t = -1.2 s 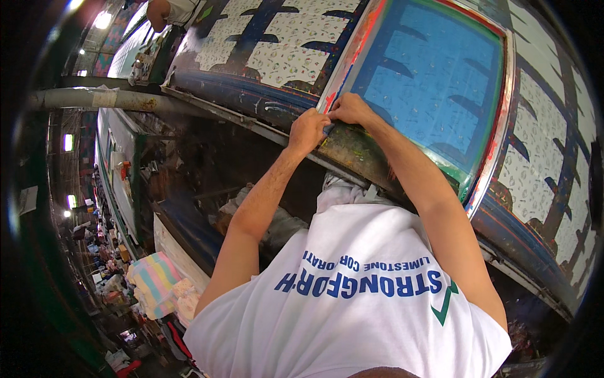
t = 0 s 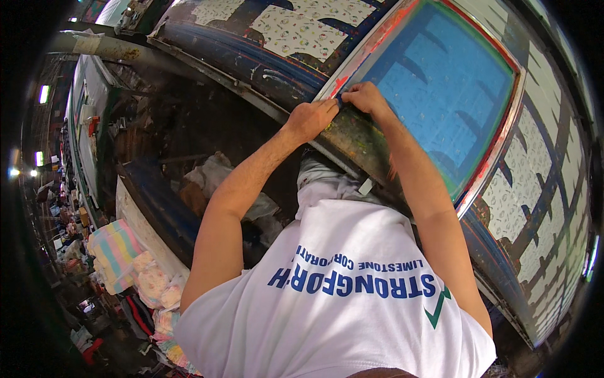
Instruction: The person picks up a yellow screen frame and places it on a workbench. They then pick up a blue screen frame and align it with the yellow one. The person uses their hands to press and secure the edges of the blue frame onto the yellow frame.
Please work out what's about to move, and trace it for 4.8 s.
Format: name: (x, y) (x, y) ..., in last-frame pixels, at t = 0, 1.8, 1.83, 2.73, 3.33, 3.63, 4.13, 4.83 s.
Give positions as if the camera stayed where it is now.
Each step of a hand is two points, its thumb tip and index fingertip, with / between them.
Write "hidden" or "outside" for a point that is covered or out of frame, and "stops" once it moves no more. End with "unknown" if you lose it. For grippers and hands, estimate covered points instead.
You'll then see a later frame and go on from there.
strip of blue tape: (340, 100) (326, 118) (326, 118) hidden hidden hidden hidden hidden
left hand: (328, 116)/(334, 108) (330, 108)/(330, 108) (330, 107)/(329, 107) (280, 136)/(280, 130) (319, 114)/(320, 109) (324, 116)/(327, 107) (328, 118)/(329, 115) (337, 112)/(341, 109)
right hand: (341, 98)/(348, 98) (332, 100)/(338, 100) (333, 99)/(338, 98) (339, 94)/(339, 91) (343, 97)/(345, 94) (346, 97)/(347, 95) (344, 102)/(345, 97) (354, 87)/(355, 89)

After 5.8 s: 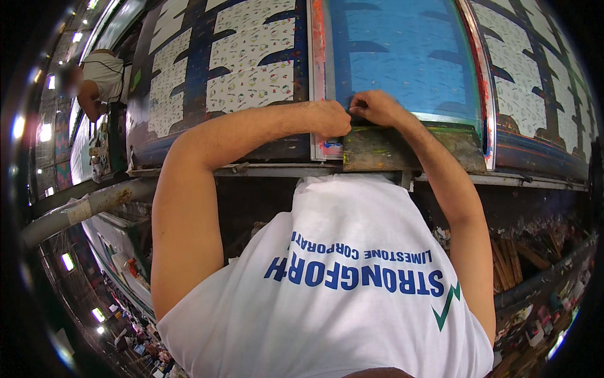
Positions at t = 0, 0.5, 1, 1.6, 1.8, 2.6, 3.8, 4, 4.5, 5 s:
left hand: (322, 135)/(328, 129) (320, 137)/(326, 133) (318, 120)/(321, 117) (322, 120)/(321, 117) (326, 121)/(321, 116) (331, 120)/(327, 113) (316, 110)/(310, 110) (294, 169)/(286, 169) (319, 126)/(317, 115) (329, 118)/(331, 113)
right hand: (353, 111)/(354, 108) (354, 101)/(356, 106) (349, 117)/(352, 115) (333, 137)/(337, 132) (335, 141)/(338, 136) (350, 106)/(353, 100) (337, 127)/(336, 126) (336, 129)/(334, 126) (340, 92)/(342, 89) (354, 111)/(355, 112)

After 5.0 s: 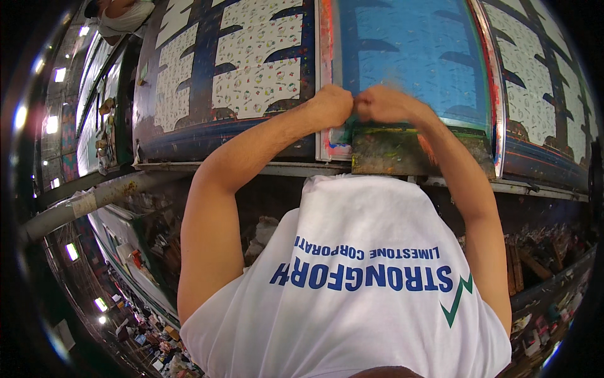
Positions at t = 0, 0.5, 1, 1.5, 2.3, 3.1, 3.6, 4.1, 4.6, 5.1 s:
left hand: (336, 117)/(338, 113) (330, 109)/(331, 100) (318, 96)/(324, 94) (332, 114)/(332, 97) (332, 97)/(331, 89) (309, 171)/(307, 155) (330, 113)/(332, 95) (334, 112)/(333, 103) (327, 81)/(321, 79) (327, 97)/(321, 95)
right hand: (361, 111)/(362, 113) (346, 119)/(345, 115) (339, 121)/(340, 118) (348, 104)/(349, 99) (346, 113)/(345, 108) (339, 115)/(341, 111) (341, 112)/(342, 105) (350, 103)/(353, 97) (322, 146)/(320, 142) (337, 109)/(336, 105)

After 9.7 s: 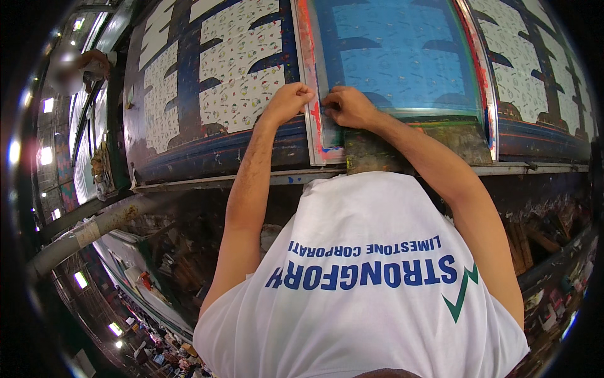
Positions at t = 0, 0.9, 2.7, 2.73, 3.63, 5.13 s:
left hand: (312, 95)/(310, 97) (315, 103)/(312, 97) (315, 101)/(316, 99) (315, 102)/(316, 100) (322, 91)/(319, 89) (315, 87)/(313, 79)

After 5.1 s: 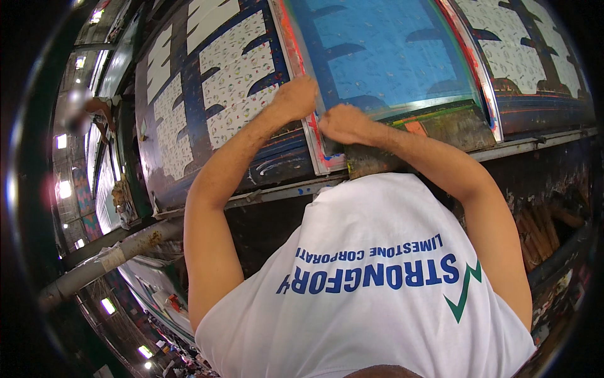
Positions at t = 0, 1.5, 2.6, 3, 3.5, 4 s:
left hand: (312, 100)/(309, 92) (317, 113)/(315, 102) (304, 122)/(297, 123) (307, 153)/(304, 145) (323, 137)/(300, 122) (322, 139)/(299, 123)
right hand: (323, 131)/(328, 127) (329, 113)/(332, 105) (324, 115)/(328, 112) (323, 112)/(323, 110) stops

